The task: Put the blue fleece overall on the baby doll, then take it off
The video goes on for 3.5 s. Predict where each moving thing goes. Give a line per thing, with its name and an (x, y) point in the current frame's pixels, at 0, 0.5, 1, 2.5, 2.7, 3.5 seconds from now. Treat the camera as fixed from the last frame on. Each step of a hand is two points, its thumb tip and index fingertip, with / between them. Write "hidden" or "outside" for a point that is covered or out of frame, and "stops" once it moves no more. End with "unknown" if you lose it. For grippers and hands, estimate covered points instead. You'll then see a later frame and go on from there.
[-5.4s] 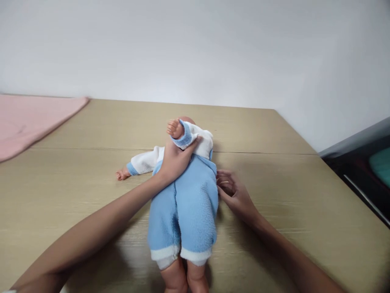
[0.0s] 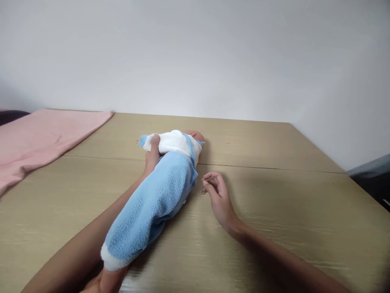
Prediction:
baby doll in blue fleece overall: hidden (173, 191) (183, 198) (204, 209) (207, 211) (205, 201)
right hand: (204, 180)/(205, 180) (225, 199)/(226, 199) (224, 197)/(226, 198) unknown

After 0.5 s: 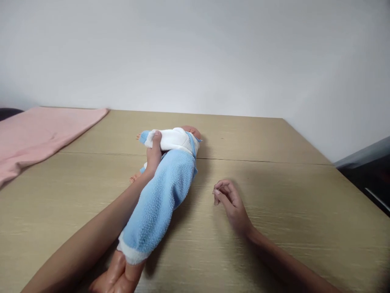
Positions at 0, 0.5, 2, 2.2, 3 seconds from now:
baby doll in blue fleece overall: (168, 183) (176, 189) (196, 199) (198, 199) (198, 192)
left hand: (158, 129)/(164, 136) (171, 131)/(174, 135) (233, 189)/(237, 163) (220, 180)/(223, 157) (180, 158)/(177, 166)

